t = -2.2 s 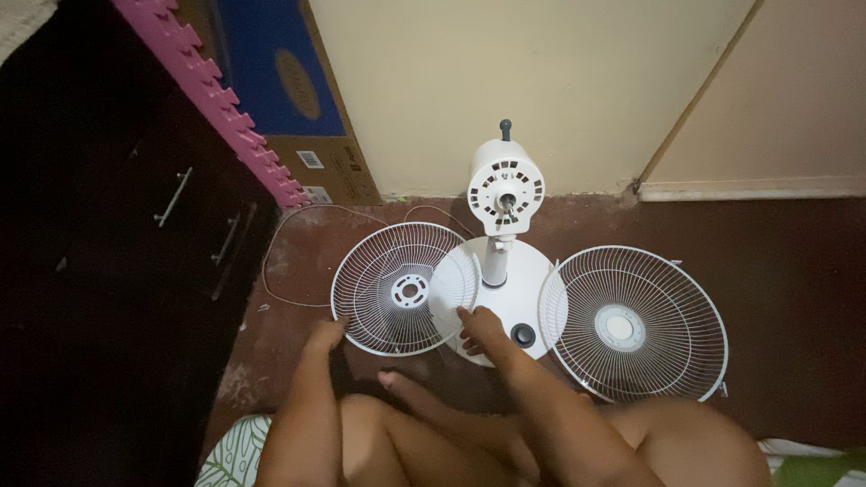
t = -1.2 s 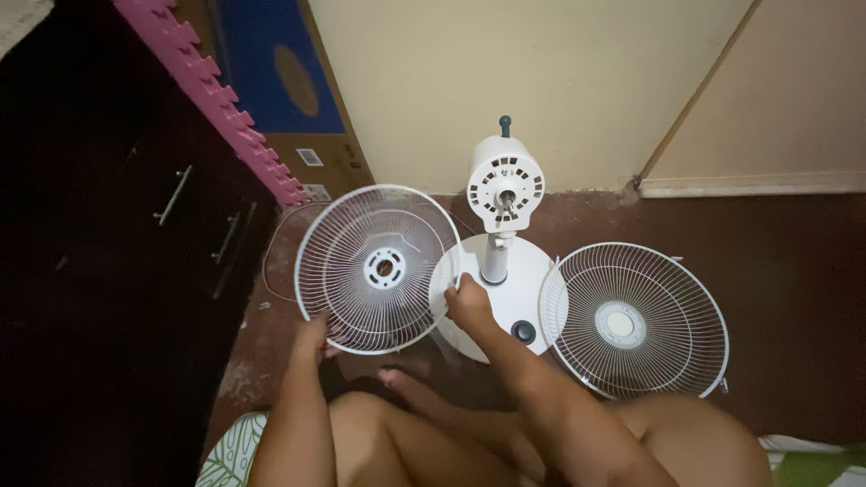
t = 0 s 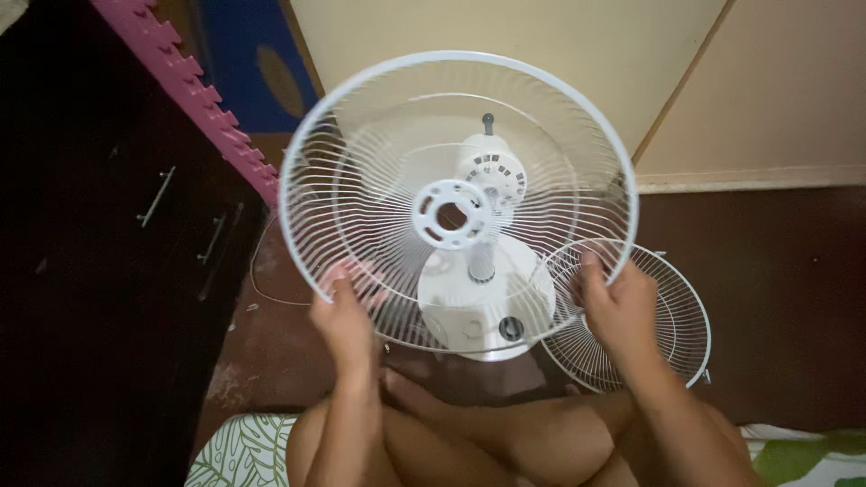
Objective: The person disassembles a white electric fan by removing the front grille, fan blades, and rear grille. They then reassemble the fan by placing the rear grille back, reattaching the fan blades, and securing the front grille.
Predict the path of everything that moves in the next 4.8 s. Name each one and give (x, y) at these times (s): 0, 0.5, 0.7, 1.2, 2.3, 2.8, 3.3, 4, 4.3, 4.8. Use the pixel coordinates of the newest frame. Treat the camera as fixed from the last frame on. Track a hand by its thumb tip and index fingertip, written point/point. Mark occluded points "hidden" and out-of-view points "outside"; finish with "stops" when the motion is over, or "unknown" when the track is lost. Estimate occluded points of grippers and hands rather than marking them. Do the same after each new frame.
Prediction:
white rear wire grille with open hub: (451, 215) (500, 214) (498, 208) (491, 195) (488, 190) stops
white plastic lock nut: (472, 329) (472, 329) (472, 329) (472, 329) (472, 329) (472, 329) (470, 331) (467, 335) (466, 337) (502, 222)
left hand: (340, 272)/(352, 263) (390, 260)/(405, 250) (391, 250)/(401, 241) (394, 236)/(403, 229) (404, 229)/(408, 228) stops
right hand: (588, 258)/(577, 268) (618, 255)/(610, 263) (611, 247)/(602, 250) (598, 229)/(593, 229) (588, 216)/(587, 225) (535, 291)/(539, 286) (476, 348)/(460, 319) (481, 339)/(471, 325) (482, 352)/(467, 327) (500, 244)/(508, 205)

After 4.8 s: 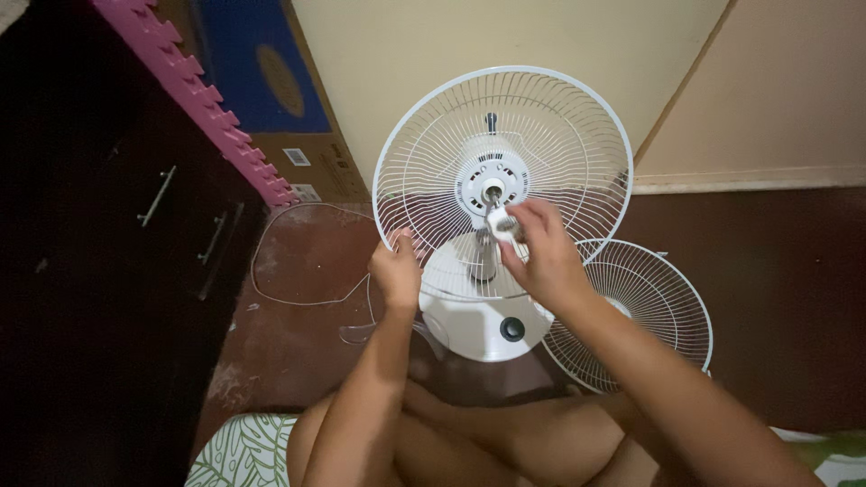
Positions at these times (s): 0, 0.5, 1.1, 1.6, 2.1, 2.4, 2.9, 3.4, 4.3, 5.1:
white plastic lock nut: (503, 223) (491, 194) (496, 195) (494, 196) (491, 198) (491, 195) (493, 196) (497, 196) (496, 195) (490, 194)
right hand: (501, 246)/(509, 207) (489, 213)/(499, 179) (480, 212)/(510, 194) (486, 215)/(497, 182) (497, 222)/(488, 186) (495, 215)/(490, 179) (489, 217)/(497, 181) (477, 210)/(512, 194) (482, 212)/(510, 189) (490, 218)/(495, 184)

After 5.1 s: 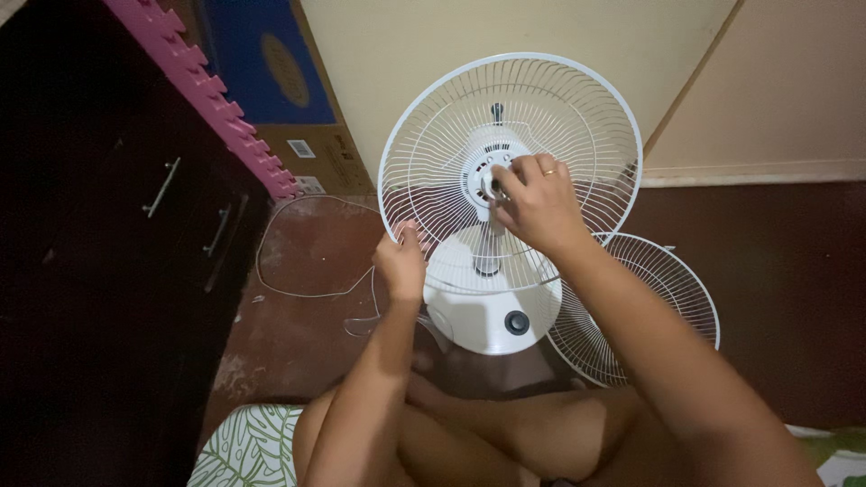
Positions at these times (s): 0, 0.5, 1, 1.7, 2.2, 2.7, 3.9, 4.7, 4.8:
right hand: (493, 208)/(498, 174) (479, 205)/(522, 175) (494, 209)/(510, 178) (495, 211)/(489, 176) (478, 196)/(515, 177) (501, 212)/(485, 180) (487, 201)/(517, 188) stops

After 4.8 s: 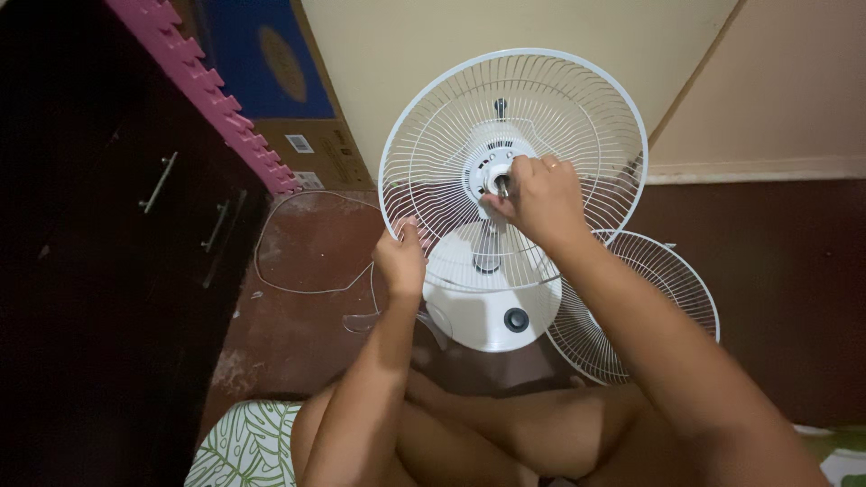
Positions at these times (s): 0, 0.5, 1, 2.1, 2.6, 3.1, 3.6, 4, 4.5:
right hand: (488, 205)/(517, 183) (499, 212)/(492, 169) (485, 195)/(522, 187) (485, 199)/(521, 194) (506, 206)/(508, 173) (490, 206)/(518, 165) (491, 202)/(508, 177) (481, 202)/(523, 177) (496, 209)/(518, 179)

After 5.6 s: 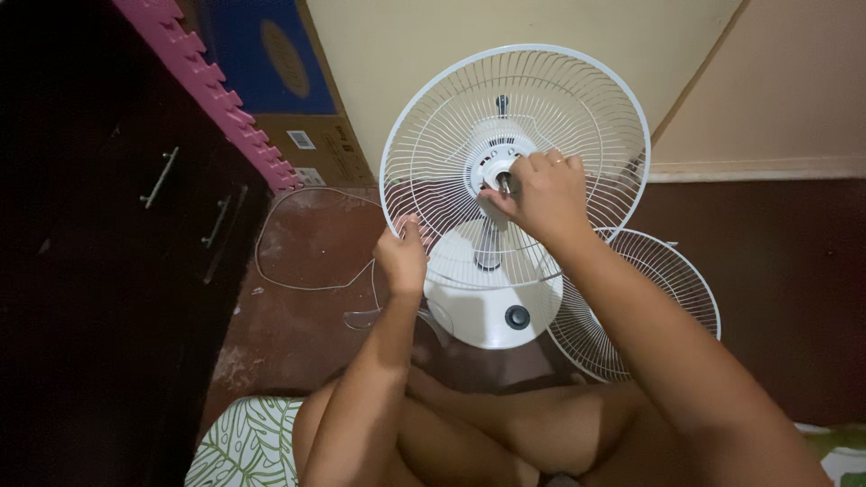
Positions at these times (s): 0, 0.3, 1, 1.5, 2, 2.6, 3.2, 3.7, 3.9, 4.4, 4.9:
right hand: (490, 199)/(521, 179) (498, 198)/(504, 167) (495, 203)/(505, 160) (491, 197)/(519, 177) (502, 206)/(501, 167) (487, 192)/(520, 168) (510, 192)/(496, 167) (484, 187)/(518, 179) (483, 183)/(518, 179) (481, 183)/(515, 181) (485, 196)/(521, 186)

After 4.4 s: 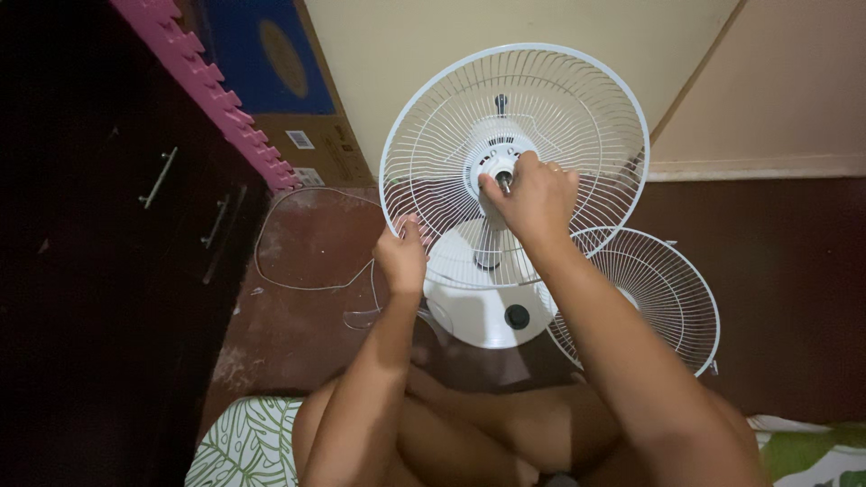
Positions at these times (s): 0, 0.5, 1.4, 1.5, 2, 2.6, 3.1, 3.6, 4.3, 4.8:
clear plastic fan blade: (401, 295) (401, 295) (401, 295) (401, 295) (402, 292) (421, 294) (489, 350) (530, 378) (512, 298) (522, 299)
left hand: (411, 216)/(415, 218) (412, 217)/(416, 219) (415, 220)/(417, 224) (415, 219)/(417, 224) (414, 222)/(418, 223) (415, 223)/(413, 231) (421, 237)/(417, 240) (438, 309)/(442, 327) (491, 321)/(492, 302) (506, 317)/(507, 300)
right hand: (482, 183)/(517, 181) (487, 197)/(522, 186) (454, 326)/(462, 336) (452, 325)/(458, 336) (446, 323)/(446, 328) (475, 325)/(472, 330) (569, 374)/(565, 383) (645, 407)/(641, 414) (576, 327)/(574, 285) (543, 310)/(534, 294)

